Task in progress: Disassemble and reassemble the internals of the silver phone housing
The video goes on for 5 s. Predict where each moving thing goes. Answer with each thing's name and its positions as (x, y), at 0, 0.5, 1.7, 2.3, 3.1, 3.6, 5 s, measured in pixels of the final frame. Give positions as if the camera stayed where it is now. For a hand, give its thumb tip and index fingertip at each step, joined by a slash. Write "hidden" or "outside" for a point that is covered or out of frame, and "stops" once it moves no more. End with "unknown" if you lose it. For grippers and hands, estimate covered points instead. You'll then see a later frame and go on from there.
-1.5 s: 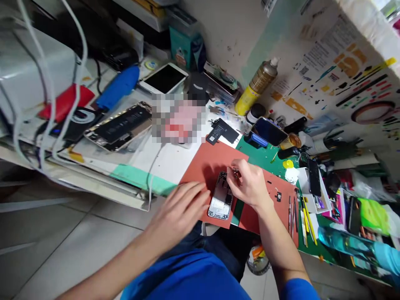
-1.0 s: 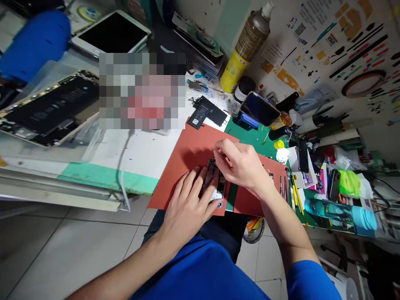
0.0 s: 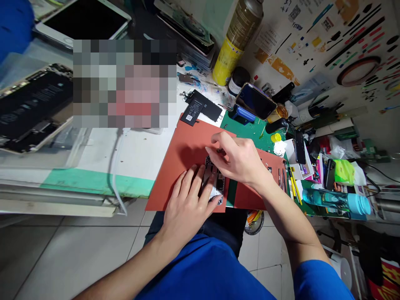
silver precision screwdriver with red cap: (219, 151) (220, 151) (245, 140) (239, 145) (231, 155) (230, 158) (233, 150)
left hand: (217, 195)/(214, 174) (216, 194)/(213, 174) (221, 204)/(215, 175) (201, 165)/(199, 164) (201, 169)/(201, 171) (200, 169)/(201, 172) (200, 185)/(214, 184)
right hand: (214, 147)/(212, 149) (215, 147)/(213, 150) (244, 135)/(249, 138) (239, 142)/(245, 143) (228, 156)/(234, 152) (227, 160)/(234, 156) (228, 153)/(229, 150)

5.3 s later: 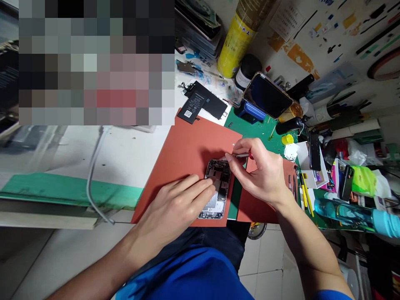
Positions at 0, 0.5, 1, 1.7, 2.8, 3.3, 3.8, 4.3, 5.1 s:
silver precision screwdriver with red cap: (239, 156) (231, 157) (224, 153) (227, 153) (226, 156) (251, 163) (244, 161) (238, 162) (232, 161)
left hand: (199, 194)/(214, 192) (200, 193)/(211, 194) (203, 193)/(212, 194) (201, 193)/(209, 197) (201, 193)/(208, 198) (198, 194)/(213, 192) stops
right hand: (232, 157)/(234, 156) (229, 161)/(222, 158) (221, 152)/(216, 154) (222, 151)/(216, 149) (226, 149)/(218, 154) (248, 157)/(254, 156) (236, 158)/(241, 161) (233, 163)/(233, 162) (230, 158)/(229, 167)

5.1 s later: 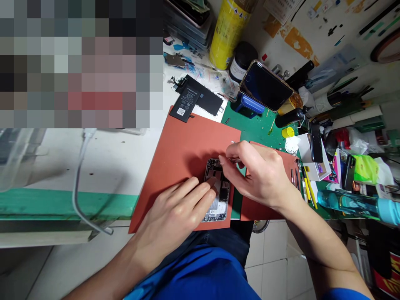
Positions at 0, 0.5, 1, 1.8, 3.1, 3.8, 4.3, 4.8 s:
silver precision screwdriver with red cap: (231, 160) (243, 156) (240, 155) (236, 156) (236, 153) (229, 154) (230, 154) (233, 155)
right hand: (229, 157)/(229, 167) (238, 153)/(239, 157) (236, 154)/(237, 157) (235, 155)/(231, 163) (231, 152)/(231, 156) (225, 150)/(228, 159) (228, 148)/(225, 159) (228, 149)/(230, 158)

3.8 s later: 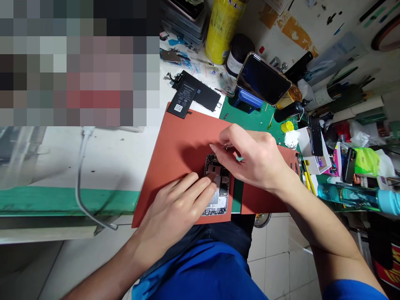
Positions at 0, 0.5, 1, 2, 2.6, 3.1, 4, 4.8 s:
silver precision screwdriver with red cap: (226, 148) (226, 149) (232, 152) (230, 149) (232, 151) (228, 154) (322, 215) (260, 181)
left hand: (199, 190)/(214, 188) (200, 190)/(213, 188) (200, 189)/(212, 190) (198, 190)/(213, 190) (197, 190)/(211, 190) (198, 190)/(212, 190) (167, 184)/(174, 167) (195, 206)/(203, 200)
right hand: (222, 144)/(225, 153) (225, 142)/(223, 153) (225, 143)/(227, 152) (225, 145)/(223, 155) (224, 147)/(225, 153) (221, 149)/(223, 158) (280, 207)/(296, 207) (241, 185)/(237, 184)

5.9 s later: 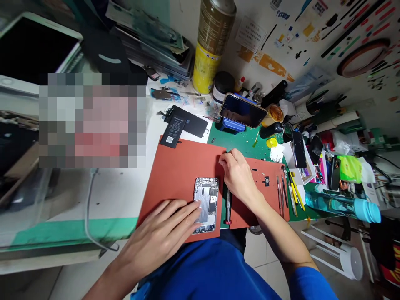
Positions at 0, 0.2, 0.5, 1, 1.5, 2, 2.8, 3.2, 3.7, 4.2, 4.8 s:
silver precision screwdriver with red cap: (229, 204) (229, 204) (229, 204) (229, 204) (229, 204) (229, 204) (229, 204) (229, 204) (229, 204) (231, 200) (246, 199)
tiny metal bracket: (222, 155) (204, 202) (200, 212) (205, 188) (202, 184) (203, 182) (204, 181) (208, 182) stops
left hand: (192, 222)/(202, 214) (189, 215)/(195, 208) (194, 214)/(198, 219) (186, 206)/(194, 200) (186, 206)/(200, 190) (190, 202)/(200, 186) (192, 200)/(200, 186) (191, 201)/(200, 187) (191, 201)/(202, 185) (190, 201)/(201, 185) (185, 203)/(191, 203)
right hand: (227, 164)/(219, 166) (213, 199)/(204, 202) (207, 218)/(198, 216) (215, 194)/(205, 190) (208, 188)/(201, 183) (211, 187)/(202, 183) (210, 181)/(204, 181) (217, 182)/(212, 182) (228, 210)/(230, 211) (231, 210)/(231, 212) (247, 201)/(249, 202)

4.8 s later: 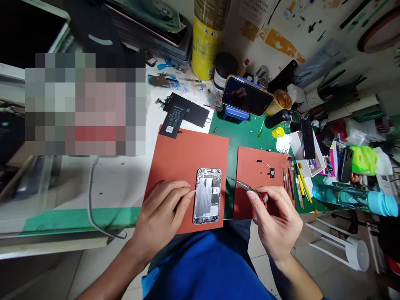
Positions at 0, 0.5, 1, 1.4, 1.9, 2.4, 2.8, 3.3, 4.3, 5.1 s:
silver precision screwdriver with red cap: (249, 189) (251, 157) (246, 151) (245, 153) (223, 185) (224, 186) (223, 187) (224, 195) (225, 199) (232, 185)
left hand: (186, 194)/(192, 194) (190, 193)/(189, 201) (190, 193)/(190, 196) (187, 192)/(193, 190) (189, 193)/(189, 194) (189, 195)/(191, 197) (188, 198)/(195, 198) (188, 198)/(194, 199) (191, 199)/(197, 200) (194, 196)/(196, 193)
right hand: (251, 192)/(252, 193) (253, 157)/(261, 150) (246, 152)/(254, 145) (246, 153)/(255, 147) (227, 179)/(234, 172) (228, 181)/(234, 174) (225, 183)/(235, 176) (224, 195)/(234, 186) (222, 203)/(229, 190) (233, 185)/(243, 177)

